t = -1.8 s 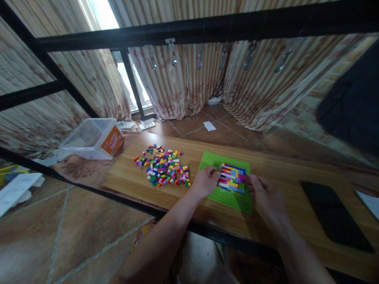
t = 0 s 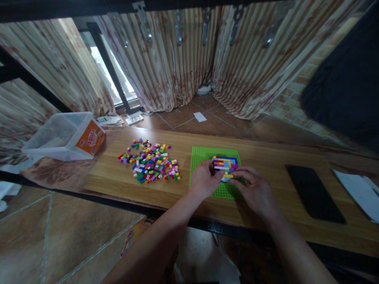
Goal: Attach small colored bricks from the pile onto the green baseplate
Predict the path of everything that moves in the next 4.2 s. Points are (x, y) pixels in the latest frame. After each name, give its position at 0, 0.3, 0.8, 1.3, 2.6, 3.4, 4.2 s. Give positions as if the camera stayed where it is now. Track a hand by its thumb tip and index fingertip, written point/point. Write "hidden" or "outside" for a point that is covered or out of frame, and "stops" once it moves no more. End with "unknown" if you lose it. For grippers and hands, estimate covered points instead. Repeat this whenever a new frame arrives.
left hand: (222, 172)/(217, 166) (222, 172)/(218, 167) (222, 171)/(215, 165) (221, 171)/(214, 165) (167, 143)/(170, 144) (204, 166)/(202, 173) (218, 167)/(215, 172)
right hand: (231, 179)/(230, 177) (231, 179)/(230, 177) (231, 173)/(232, 176) (231, 172)/(231, 176) (183, 183)/(177, 182) (204, 166)/(202, 164) (243, 162)/(238, 160)

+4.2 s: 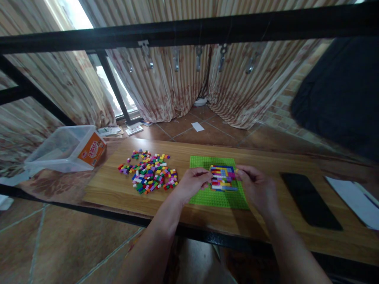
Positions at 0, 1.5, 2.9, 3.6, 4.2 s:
right hand: (238, 171)/(234, 169) (231, 177)/(233, 175) (244, 181)/(246, 179) (232, 180)/(235, 177) (233, 176)/(234, 177)

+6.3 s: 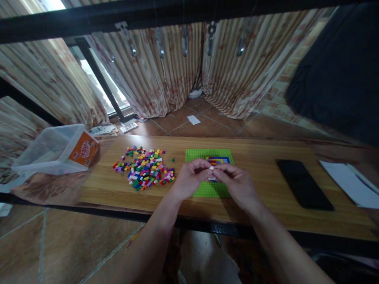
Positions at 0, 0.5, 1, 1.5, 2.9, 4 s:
small orange brick: hidden (236, 164) (230, 170) (231, 168) hidden hidden
small yellow brick: hidden hidden hidden hidden (219, 174) (211, 170)
left hand: (217, 171)/(212, 170) (211, 170)/(209, 171) (207, 170)/(206, 171) (207, 170)/(206, 172) (226, 177)/(221, 172) (212, 174)/(213, 171)
right hand: (213, 170)/(210, 172) (236, 167)/(236, 165) (228, 171)/(229, 171) (230, 170)/(230, 169) (220, 172)/(218, 174) (227, 171)/(230, 169)

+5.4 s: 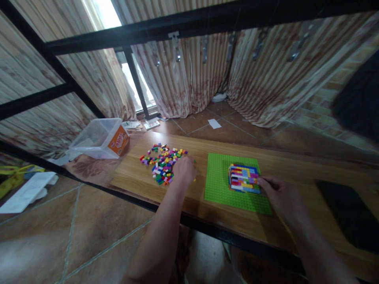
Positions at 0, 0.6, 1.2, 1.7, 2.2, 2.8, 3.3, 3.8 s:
left hand: (189, 166)/(192, 164) (194, 159)/(195, 159) (240, 179)/(246, 178) (246, 179)/(247, 174) (243, 176)/(245, 173) (237, 176)/(241, 174) stops
right hand: (257, 179)/(256, 180) (262, 177)/(261, 182) (250, 179)/(245, 175) (248, 179)/(243, 179) (255, 181)/(248, 177) (253, 183)/(250, 180) (251, 183)/(249, 180) (250, 182)/(250, 180)

